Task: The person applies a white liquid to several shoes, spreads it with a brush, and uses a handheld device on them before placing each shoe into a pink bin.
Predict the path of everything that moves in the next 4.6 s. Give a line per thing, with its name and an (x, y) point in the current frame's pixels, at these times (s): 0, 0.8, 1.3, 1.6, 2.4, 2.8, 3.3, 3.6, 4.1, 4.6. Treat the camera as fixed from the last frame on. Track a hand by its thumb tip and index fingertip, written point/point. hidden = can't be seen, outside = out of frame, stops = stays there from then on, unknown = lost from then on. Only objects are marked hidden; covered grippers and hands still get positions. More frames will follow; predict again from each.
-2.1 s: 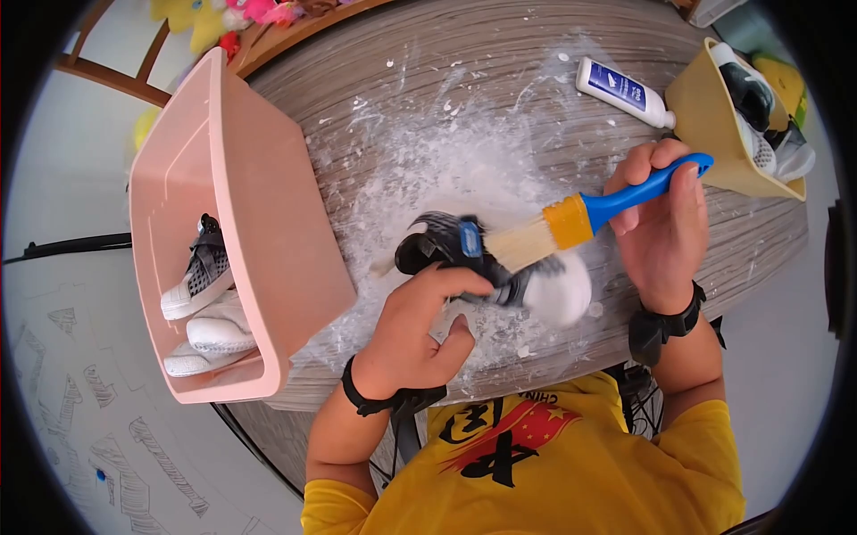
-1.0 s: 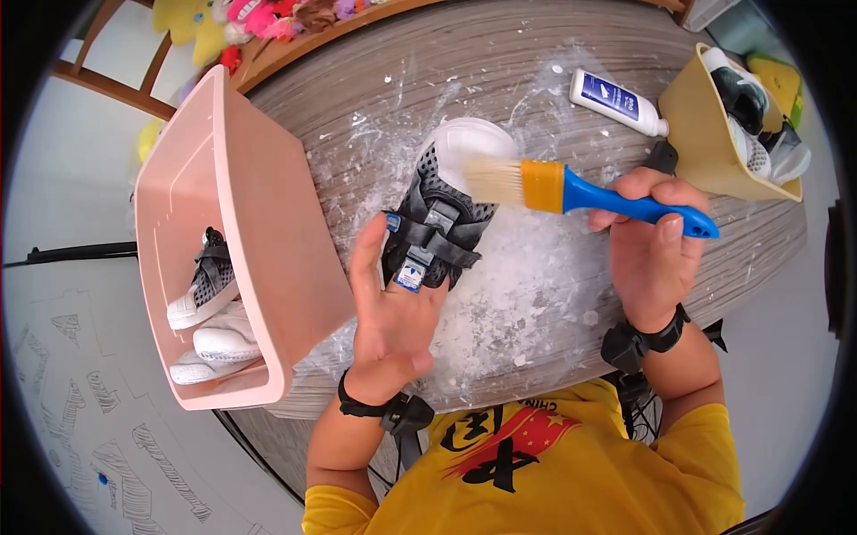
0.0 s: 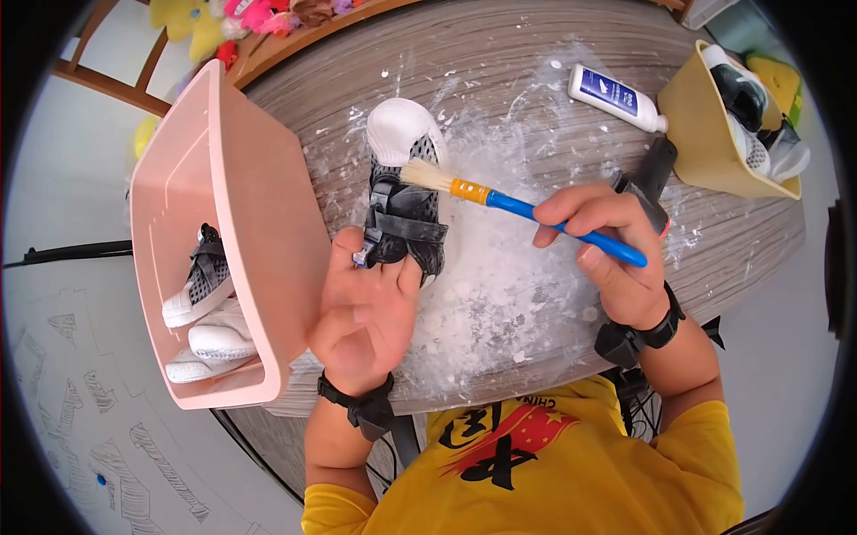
black and white sneaker: (406, 194) (392, 218) (443, 368) (450, 371) (472, 361) (482, 334) (473, 329) (479, 331) (483, 322) (481, 336)
blue-handled paintbrush: (520, 209) (516, 282) (553, 251) (574, 229) (547, 172) (556, 125) stops
white bottle with blue label: (615, 96) (615, 96) (615, 96) (615, 96) (615, 96) (615, 96) (608, 93) (621, 63) (562, 159) (603, 181)
left hand: (356, 322)/(363, 223) (344, 297)/(362, 220) (414, 353)/(388, 351) (414, 367)/(397, 364) (423, 360)/(411, 355) (453, 334)/(437, 302) (455, 319)/(451, 257) (462, 320)/(458, 254) (463, 310)/(453, 239) (467, 335)/(462, 249)
right hand: (578, 258)/(573, 231) (539, 283)/(546, 286) (597, 189)/(572, 191) (648, 157)/(612, 172) (568, 191)/(566, 163) (642, 105)/(639, 66) (629, 119)/(623, 84) (638, 103)/(631, 64) (550, 220)/(552, 164) (557, 216)/(555, 167)

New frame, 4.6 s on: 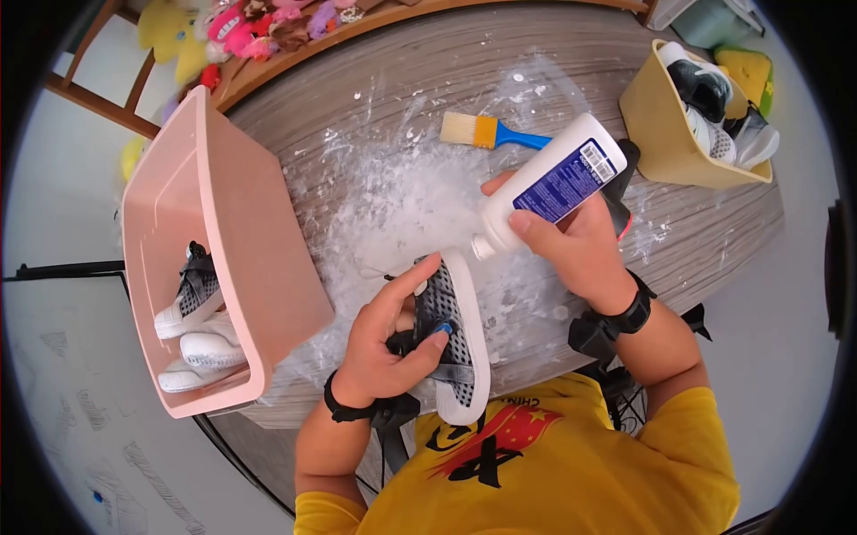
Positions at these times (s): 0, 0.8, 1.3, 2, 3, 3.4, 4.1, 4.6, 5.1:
black and white sneaker: (450, 334) (461, 335) (454, 322) (423, 265) (418, 244) (415, 225) (412, 221) (390, 232) (380, 231)
white bottle with blue label: (554, 183) (525, 235) (533, 233) (564, 212) (603, 216) (597, 225) (554, 262) (524, 280) (518, 273)
left hand: (437, 335)/(428, 255) (451, 339)/(436, 253) (443, 324)/(414, 239) (413, 286)/(404, 264) (403, 282)/(373, 240) (397, 280)/(352, 225) (403, 299)/(379, 224) (396, 287)/(377, 223) (398, 282)/(374, 226)
right hand: (511, 218)/(508, 174) (490, 290)/(480, 245) (495, 290)/(480, 217) (516, 269)/(508, 200) (552, 244)/(573, 176) (541, 257)/(569, 184) (497, 279)/(515, 226) (483, 289)/(488, 245) (479, 293)/(477, 249)

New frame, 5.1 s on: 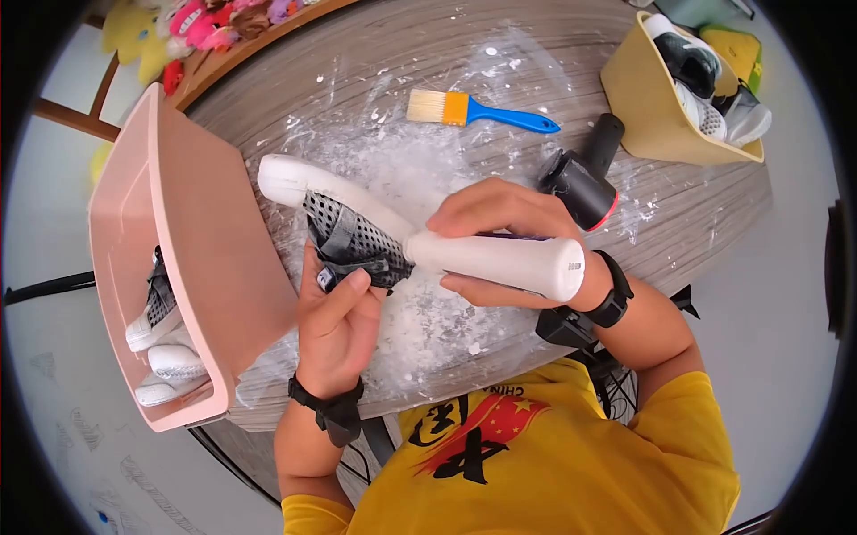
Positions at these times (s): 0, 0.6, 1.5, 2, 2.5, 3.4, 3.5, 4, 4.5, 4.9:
black and white sneaker: (341, 221) (310, 235) (383, 375) (386, 377) (423, 350) (428, 299) (429, 297) (428, 295) (414, 283) (399, 258)
white bottle with blue label: (495, 259) (521, 203) (470, 201) (459, 205) (470, 181) (499, 188) (545, 161) (511, 208) (517, 226) (534, 231)
left hand: (364, 276)/(336, 216) (289, 289)/(306, 233) (334, 375)/(340, 353) (336, 383)/(330, 384) (393, 388)/(370, 397) (388, 327)/(420, 316) (388, 330)/(422, 318) (392, 325)/(424, 306) (387, 312)/(413, 275) (377, 297)/(383, 240)
right hand: (453, 285)/(446, 236) (468, 244)/(471, 194) (480, 222)/(438, 196) (456, 224)/(447, 217) (480, 172)/(454, 191) (479, 260)/(467, 193) (490, 244)/(484, 173) (469, 278)/(457, 211) (473, 300)/(457, 228) (491, 304)/(463, 228)

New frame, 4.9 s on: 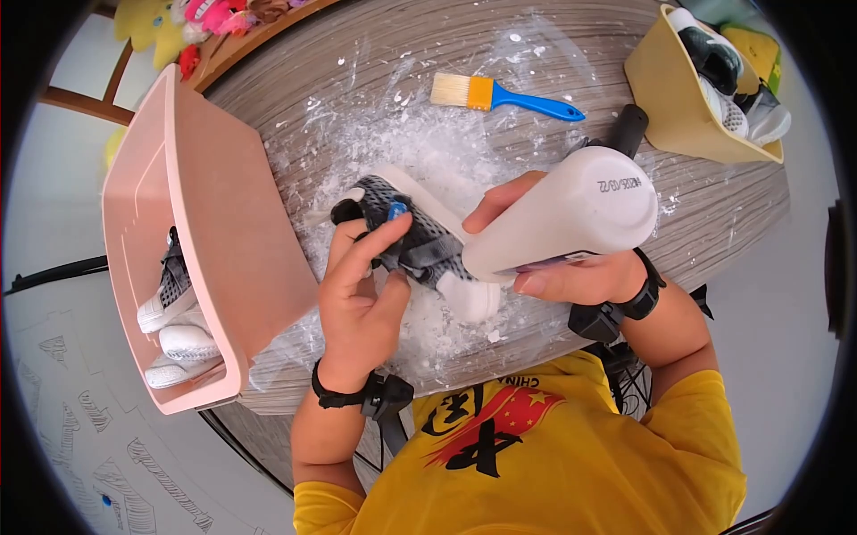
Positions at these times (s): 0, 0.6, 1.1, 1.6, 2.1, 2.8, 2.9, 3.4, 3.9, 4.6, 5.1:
black and white sneaker: (422, 241) (402, 219) (390, 211) (375, 210) (351, 216) (416, 304) (423, 305) (429, 302) (426, 307) (437, 321) (439, 326)
white bottle with blue label: (562, 217) (605, 227) (606, 263) (548, 267) (502, 279) (562, 64) (576, 59) (548, 52) stops
black and red handheld device: (625, 134) (625, 134) (625, 134) (625, 134) (625, 134) (625, 134) (625, 134) (625, 134) (554, 183) (448, 168) (430, 194)
left hand: (399, 280)/(407, 222) (389, 258)/(359, 198) (380, 256)/(336, 209) (358, 258)/(351, 196) (318, 260)/(330, 207) (352, 295)/(351, 273) (357, 299)/(355, 276) (386, 314)/(375, 304) (394, 332)/(397, 321) (407, 340)/(424, 326) (409, 340)/(424, 328)
right hand: (518, 290)/(491, 211) (535, 285)/(516, 189) (544, 301)/(598, 216) (516, 294)/(544, 244) (491, 292)/(465, 256) (585, 97)/(588, 38) (595, 82)/(594, 33) (648, 127)/(627, 94) (604, 184)/(581, 144) (548, 193)/(517, 164) (547, 230)/(522, 185)

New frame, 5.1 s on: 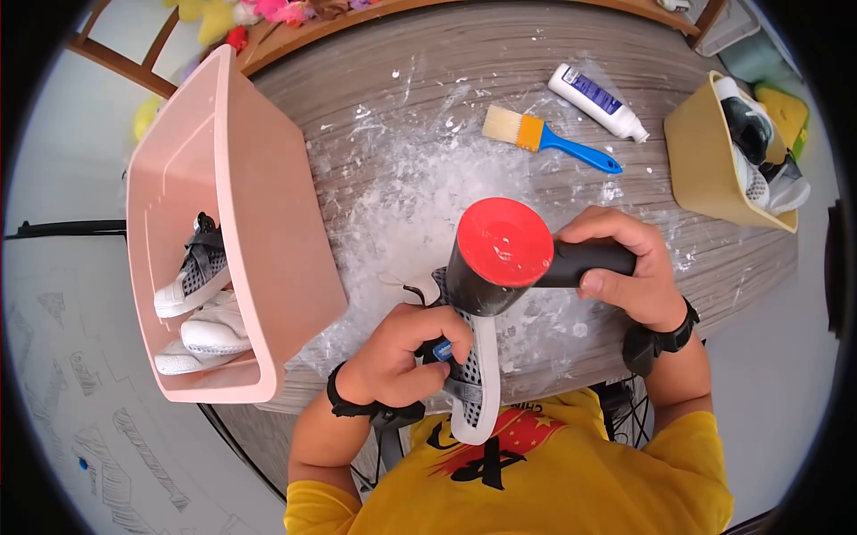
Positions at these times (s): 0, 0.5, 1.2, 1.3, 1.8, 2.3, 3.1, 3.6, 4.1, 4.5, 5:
black and white sneaker: (469, 356) (467, 358) (465, 350) (468, 349) (468, 353) (454, 369) (406, 343) (432, 277) (407, 224) stops
black and red handheld device: (516, 258) (514, 281) (511, 242) (513, 231) (515, 260) (519, 234) (502, 291) (527, 255) (547, 213) (556, 180) (556, 164)
left hand: (438, 365)/(456, 356) (434, 364)/(454, 363) (448, 376)/(460, 380) (450, 377)/(462, 381) (443, 369)/(457, 376) (433, 401)/(452, 411) (332, 340)/(339, 344) (390, 302)/(360, 300) (405, 279)/(374, 257) (433, 287)/(390, 226) (448, 303)/(406, 222)
right hand: (582, 284)/(567, 239) (580, 303)/(567, 260) (575, 271)/(565, 231) (577, 261)/(566, 224) (580, 276)/(567, 241) (579, 240)/(557, 224) (550, 277)/(521, 287) (565, 253)/(533, 265) (585, 217)/(551, 224) (580, 217)/(563, 200) (571, 240)/(581, 179)

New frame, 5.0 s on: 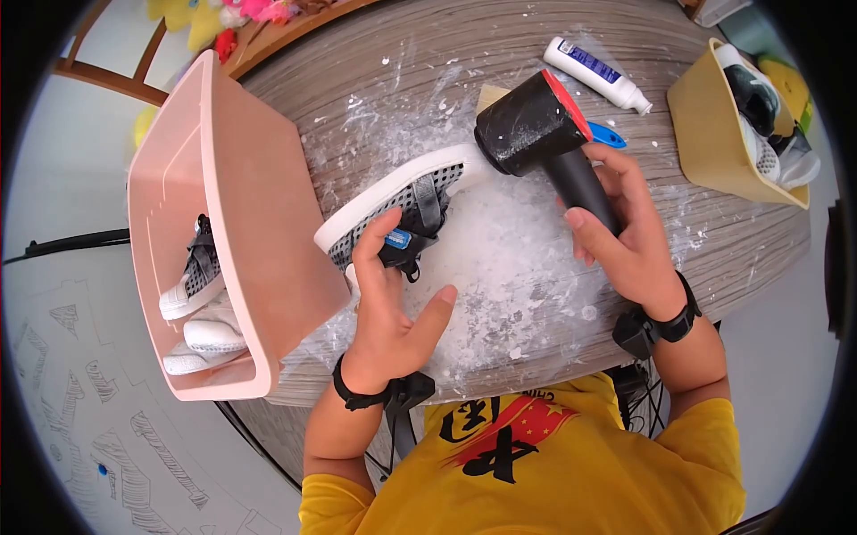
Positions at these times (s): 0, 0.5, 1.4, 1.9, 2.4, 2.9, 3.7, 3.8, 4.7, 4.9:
black and white sneaker: (399, 211) (398, 249) (472, 337) (466, 329) (466, 326) (458, 317) (403, 257) (402, 252) (399, 255) (397, 261)
black and red handheld device: (546, 138) (508, 229) (509, 210) (501, 224) (496, 226) (497, 230) (515, 226) (517, 219) (512, 237) (508, 247)
left hand: (446, 290)/(396, 209) (444, 301)/(450, 298) (446, 370)/(446, 383) (441, 358)/(448, 368) (449, 352)/(454, 362) (438, 348)/(448, 353) (418, 307)/(437, 307) (428, 298)/(447, 293) (436, 304)/(455, 296) (440, 308)/(462, 299)
right hand: (572, 219)/(580, 153) (561, 279)/(546, 218) (563, 263)/(556, 198) (561, 277)/(551, 216) (558, 273)/(547, 218) (555, 278)/(543, 224) (566, 276)/(559, 220) (566, 270)/(562, 215) (561, 269)/(556, 218) (561, 275)/(558, 222)

